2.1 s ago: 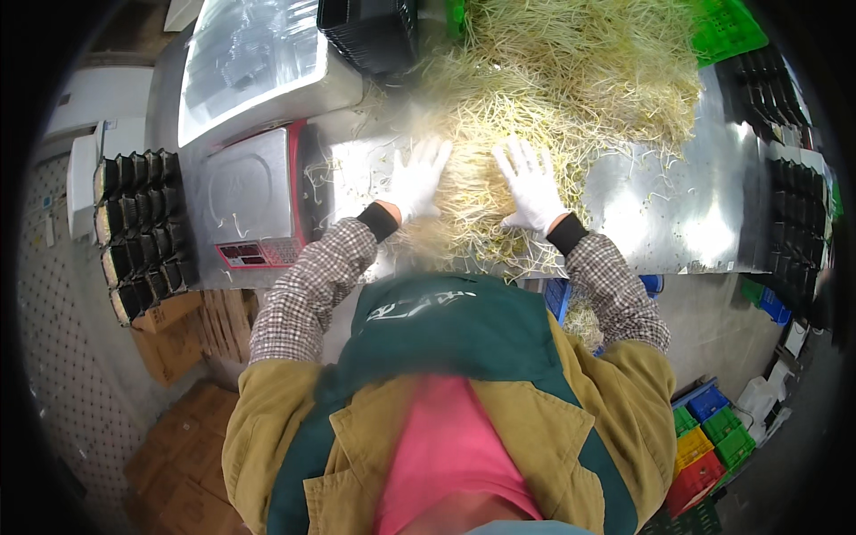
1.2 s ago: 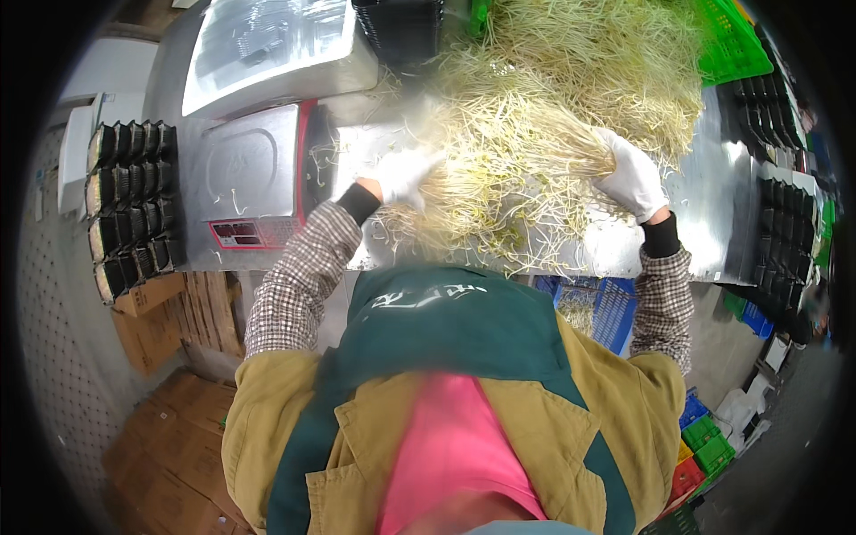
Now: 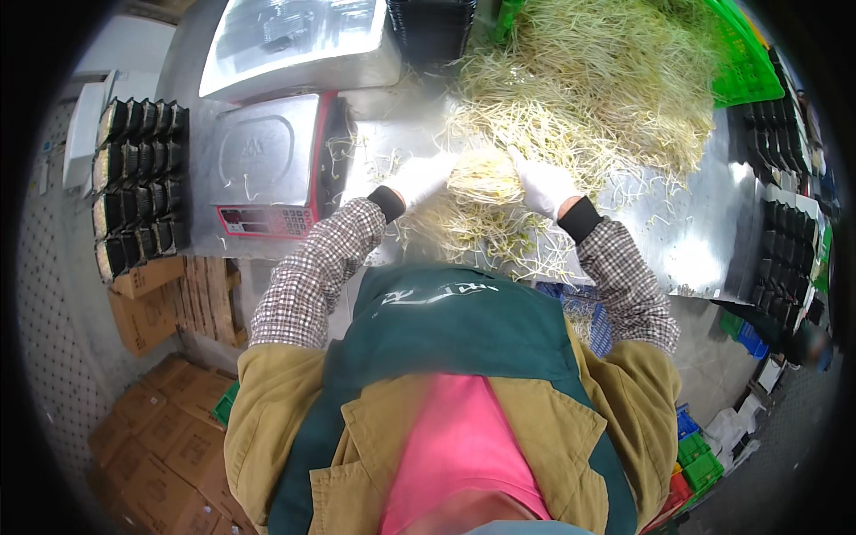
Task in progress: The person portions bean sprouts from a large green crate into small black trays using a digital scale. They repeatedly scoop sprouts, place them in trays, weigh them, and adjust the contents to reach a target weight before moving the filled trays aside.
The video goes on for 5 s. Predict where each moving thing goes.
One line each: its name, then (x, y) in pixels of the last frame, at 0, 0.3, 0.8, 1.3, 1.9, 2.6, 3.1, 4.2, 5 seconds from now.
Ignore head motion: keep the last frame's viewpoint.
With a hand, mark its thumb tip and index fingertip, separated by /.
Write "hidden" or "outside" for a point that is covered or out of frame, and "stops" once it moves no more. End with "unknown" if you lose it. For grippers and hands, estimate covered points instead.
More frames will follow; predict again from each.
bunch of bean sprouts: (484, 178) (496, 178) (509, 186) (441, 166) (433, 144) (439, 161) (516, 120) (267, 146) (278, 142)
small black plastic tray: hidden hidden hidden hidden outside outside (360, 9) (279, 147) (282, 146)
left hand: (448, 167)/(450, 164) (464, 169)/(465, 165) (435, 168)/(443, 164) (404, 195)/(392, 158) (419, 172)/(418, 169) outside (291, 3)/outside (272, 175)/(241, 127) (280, 161)/(259, 121)
right hand: (530, 182)/(513, 148) (535, 187)/(530, 143) (607, 189)/(608, 175) (474, 168)/(475, 114) (448, 170)/(455, 111) (461, 178)/(457, 127) (534, 159)/(526, 82) (276, 162)/(250, 120) (323, 141)/(294, 86)

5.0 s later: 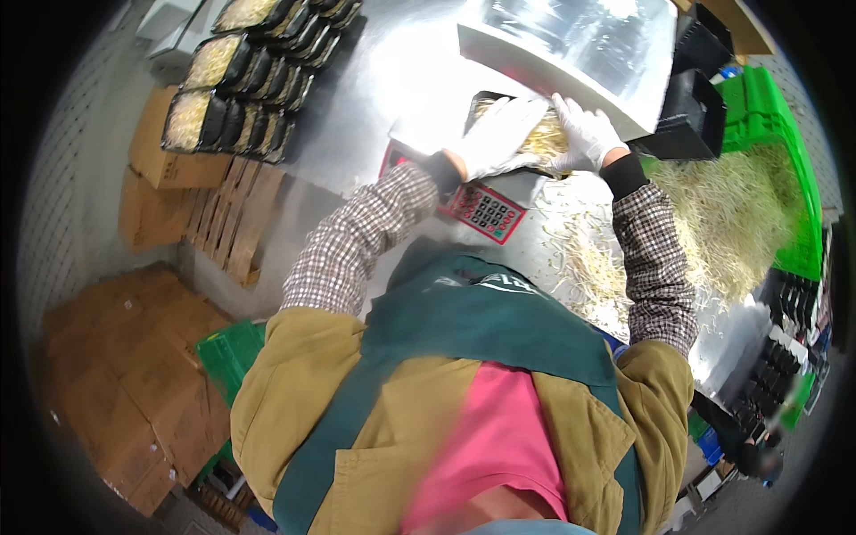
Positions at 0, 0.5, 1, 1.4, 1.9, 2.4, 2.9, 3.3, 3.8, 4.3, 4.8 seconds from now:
small tuft of bean sprouts: hidden (612, 150) (671, 115) hidden hidden hidden hidden hidden hidden hidden hidden
left hand: (538, 156)/(544, 107) (541, 154)/(548, 118) (502, 78)/(513, 70) (509, 100)/(491, 61) (531, 156)/(543, 106) (532, 160)/(546, 107) (530, 155)/(541, 107) (530, 129)/(529, 102) (492, 127)/(511, 99) (514, 156)/(522, 94) (522, 147)/(532, 118)
right hand: (560, 160)/(560, 94) (640, 155)/(637, 149) (691, 119)/(685, 108) (541, 126)/(537, 114) (563, 164)/(571, 123) (631, 188)/(637, 161) (650, 188)/(648, 182) (535, 123)/(548, 106) (578, 156)/(593, 109) (547, 163)/(557, 103) (535, 146)/(536, 126)

